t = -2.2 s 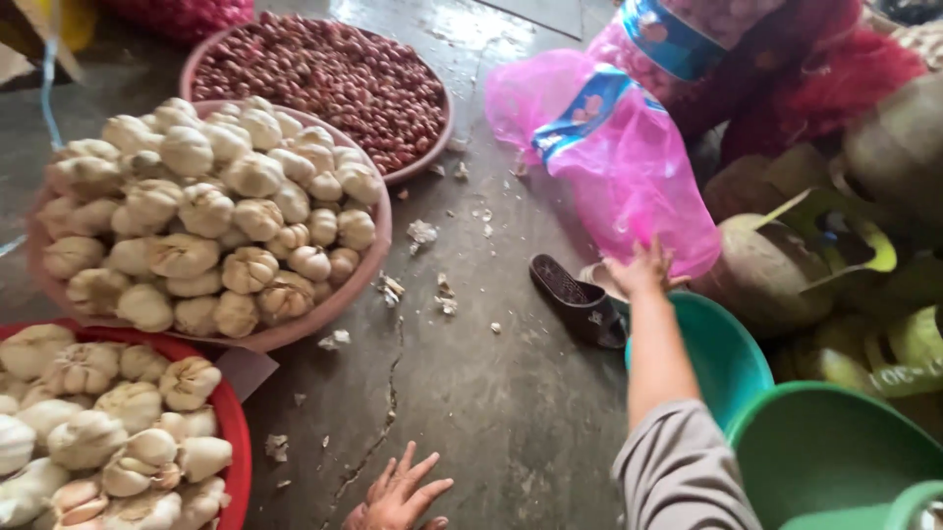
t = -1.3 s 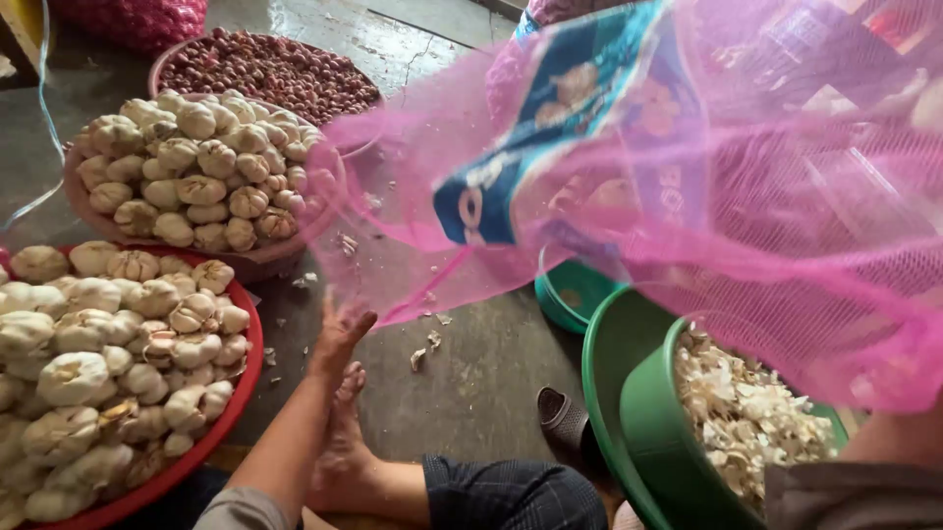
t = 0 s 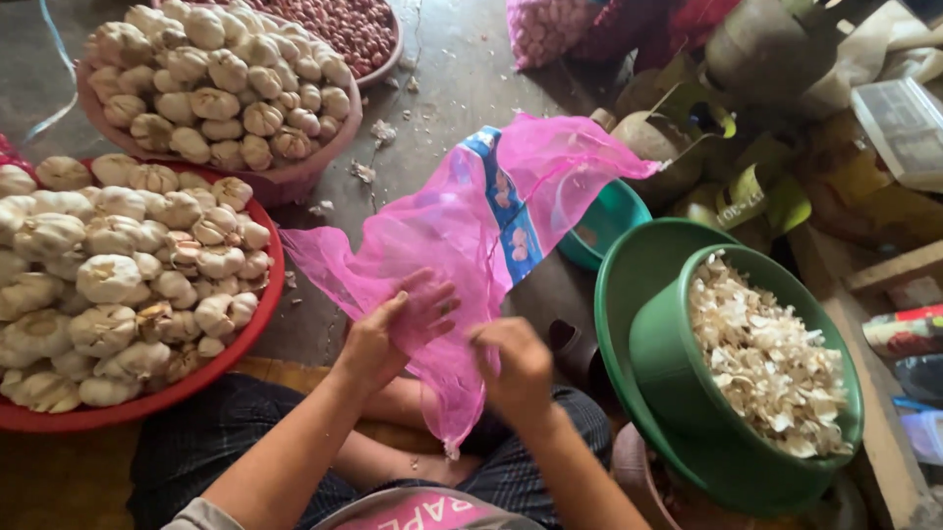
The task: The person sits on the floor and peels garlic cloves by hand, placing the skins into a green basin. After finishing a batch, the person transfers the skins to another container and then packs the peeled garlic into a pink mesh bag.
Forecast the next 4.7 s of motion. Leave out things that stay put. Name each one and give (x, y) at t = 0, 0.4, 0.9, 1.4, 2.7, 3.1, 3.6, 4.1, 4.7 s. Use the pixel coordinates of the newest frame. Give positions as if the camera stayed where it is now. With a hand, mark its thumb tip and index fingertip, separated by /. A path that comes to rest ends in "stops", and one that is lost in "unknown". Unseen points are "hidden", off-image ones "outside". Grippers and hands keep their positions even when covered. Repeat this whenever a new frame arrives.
pink mesh bag: (457, 243) (454, 248) (462, 237) (472, 255) (462, 269) (461, 270) (499, 284) (653, 75) (461, 190)
left hand: (401, 294)/(429, 271) (403, 289)/(432, 268) (407, 291)/(436, 272) (445, 308)/(460, 297) (429, 301)/(440, 299) (438, 295)/(457, 296) (410, 337)/(397, 281) (445, 78)/(457, 22) (366, 225)/(347, 197)
right hand: (473, 340)/(475, 334) (484, 309)/(489, 289) (453, 324)/(465, 285) (502, 295)/(492, 280) (494, 294)/(508, 258) (555, 314)/(581, 280) (606, 296)/(598, 273) (708, 118)/(832, 40) (252, 308)/(245, 310)

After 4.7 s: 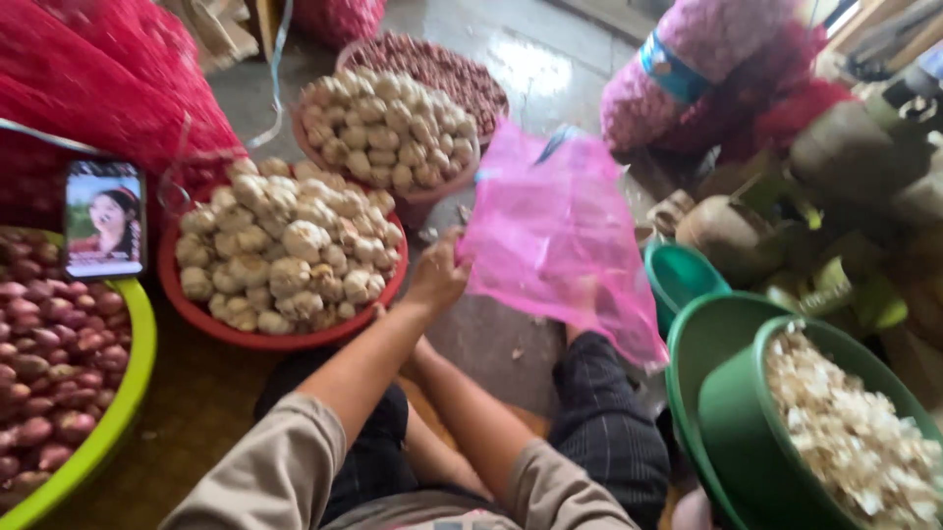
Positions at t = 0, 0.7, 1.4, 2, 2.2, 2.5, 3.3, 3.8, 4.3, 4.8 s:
pink mesh bag: (557, 236) (541, 244) (585, 242) (568, 226) (583, 197) (516, 213) (527, 226) (523, 226) (522, 236) (525, 235)
red plastic basket: (284, 258) (306, 274) (452, 370) (466, 388) (466, 388) (466, 388) (466, 388) (468, 391) (477, 416) (481, 409)
left hand: (475, 250)/(465, 225) (459, 247)/(449, 232) (544, 239)/(528, 225) (505, 231)/(538, 165) (476, 176)/(492, 160) (423, 248)/(435, 219) (412, 297)/(420, 268) (379, 313)/(396, 298) (383, 318)/(400, 316) (402, 318)/(412, 319)
right hand: (368, 303)/(360, 306) (409, 284)/(405, 285) (547, 405)/(540, 398) (635, 302)/(661, 292) (662, 272)/(671, 263) (571, 311)/(580, 297) (601, 373)/(571, 360) (612, 379)/(568, 360) (634, 376)/(598, 365) (618, 390)/(595, 384)

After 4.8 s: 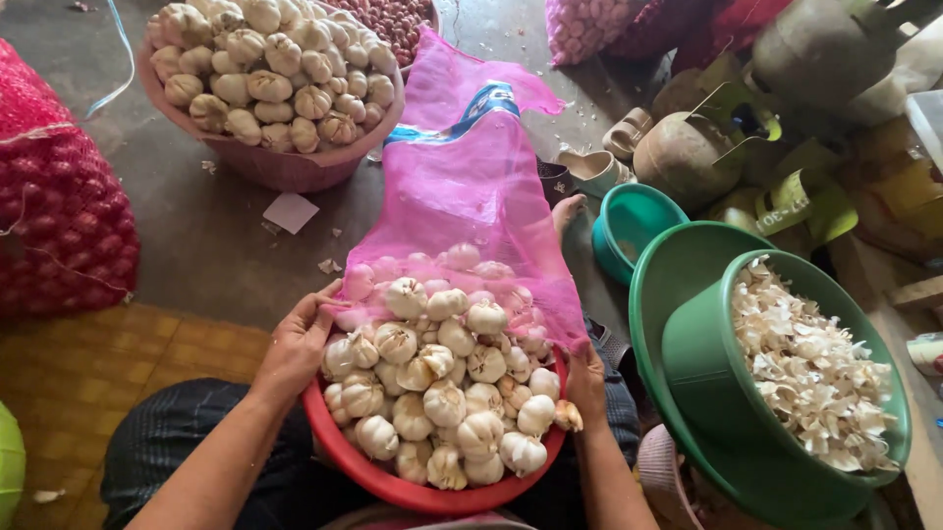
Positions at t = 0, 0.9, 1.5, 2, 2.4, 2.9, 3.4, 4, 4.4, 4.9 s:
pink mesh bag: (464, 184) (463, 194) (449, 174) (444, 174) (445, 176) (446, 174) (454, 174) (453, 176) (451, 169) (449, 165)
red plastic basket: (438, 386) (438, 394) (432, 396) (433, 396) (432, 397) (431, 391) (425, 393) (424, 392) (424, 391) (417, 363)
left hand: (332, 302)/(345, 301) (340, 312)/(342, 319) (342, 313)/(342, 322) (342, 316)/(343, 322) (337, 310)/(341, 317) (344, 295)/(337, 287) (337, 293)/(342, 283) (332, 292)/(336, 291) (330, 294)/(336, 286) (323, 322)/(330, 312)
right hand: (579, 338)/(556, 332) (569, 359)/(565, 341) (441, 250)/(437, 250) (458, 237)/(457, 262) (464, 245)/(456, 254) (481, 287)/(478, 267) (570, 281)/(552, 266) (571, 318)/(566, 296) (481, 271)/(475, 265) (458, 270)/(438, 238)

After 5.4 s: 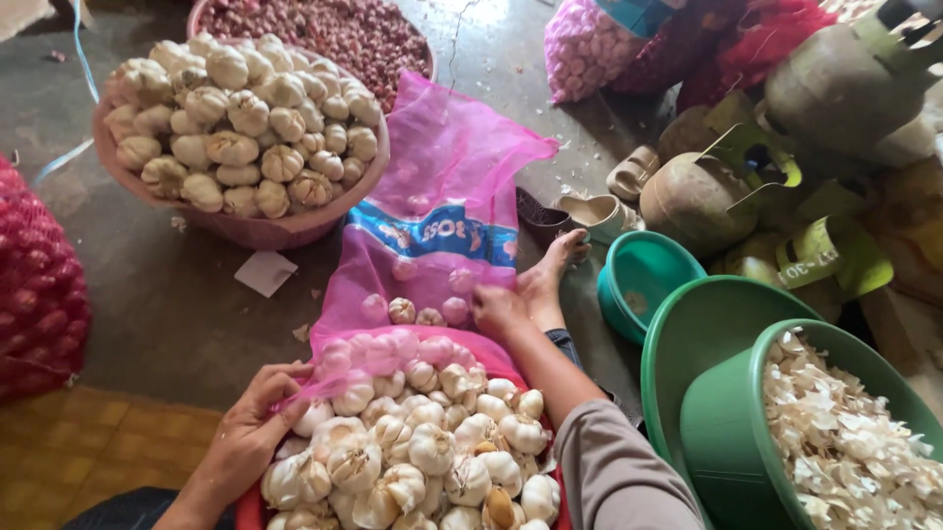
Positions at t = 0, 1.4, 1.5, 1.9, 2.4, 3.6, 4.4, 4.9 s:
red plastic basket: (405, 445) (408, 436) (406, 444) (405, 436) (405, 442) (413, 464) (412, 467) (434, 479)
left hand: (304, 401)/(305, 410) (303, 403)/(304, 412) (303, 405)/(304, 413) (312, 398)/(311, 408) (320, 405)/(310, 404) (312, 387)/(304, 379) (303, 369)/(306, 368) (322, 394)/(310, 393)
right hand: (471, 309)/(466, 297) (426, 314)/(416, 309) (414, 311)/(397, 298) (417, 319)/(394, 311) (425, 316)/(407, 300) (564, 359)/(562, 361) (593, 399)/(563, 376) (585, 402)/(583, 396)

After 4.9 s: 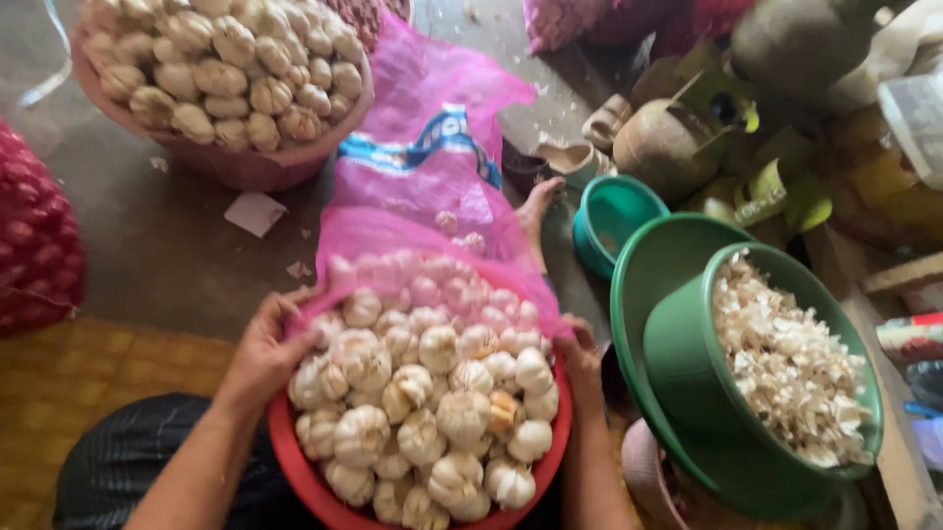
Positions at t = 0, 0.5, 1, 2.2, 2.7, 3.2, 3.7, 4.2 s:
red plastic basket: (423, 400) (427, 397) (437, 369) (443, 354) (422, 345) (444, 355) (431, 377) (438, 368)
left hand: (314, 325)/(303, 324) (329, 300)/(331, 296) (331, 252)/(332, 266) (334, 236)/(331, 252) (319, 228)/(317, 238) (345, 235)/(339, 243) (327, 268)/(326, 274) (315, 274)/(317, 283)
right hand: (559, 333)/(557, 328) (558, 331)/(552, 322) (569, 308)/(564, 302) (562, 285)/(554, 280) (550, 273)/(542, 272) (563, 289)/(559, 289) (566, 327)/(562, 331) (580, 300)/(553, 317)

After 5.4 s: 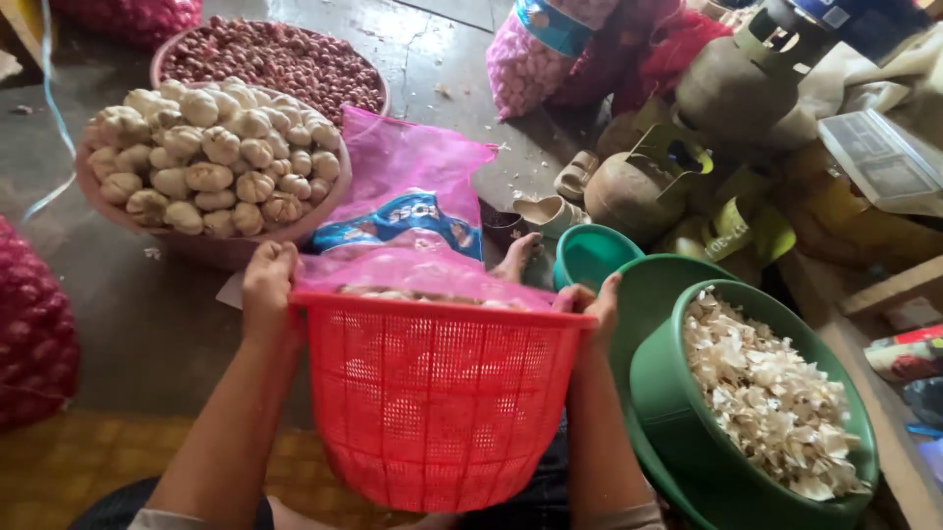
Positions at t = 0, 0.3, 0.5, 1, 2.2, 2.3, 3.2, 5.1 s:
pink mesh bag: (405, 206) (410, 172) (411, 200) (413, 182) (337, 302) (337, 277) (349, 279) (447, 202)
red plastic basket: (439, 395) (458, 340) (442, 388) (455, 343) (493, 251) (507, 221) (513, 300) (508, 140)
left hand: (290, 236)/(292, 247) (285, 206)/(288, 213) (291, 235)/(292, 253) (288, 203)/(287, 219) (307, 136)/(313, 137) (300, 110)/(306, 110) (310, 150)/(314, 155) (325, 170)/(318, 155)
right hand: (622, 271)/(577, 306) (658, 238)/(600, 244) (626, 260)/(577, 292) (649, 232)/(579, 229) (683, 162)/(609, 145) (706, 145)/(626, 127) (736, 222)/(674, 228) (611, 194)/(620, 183)

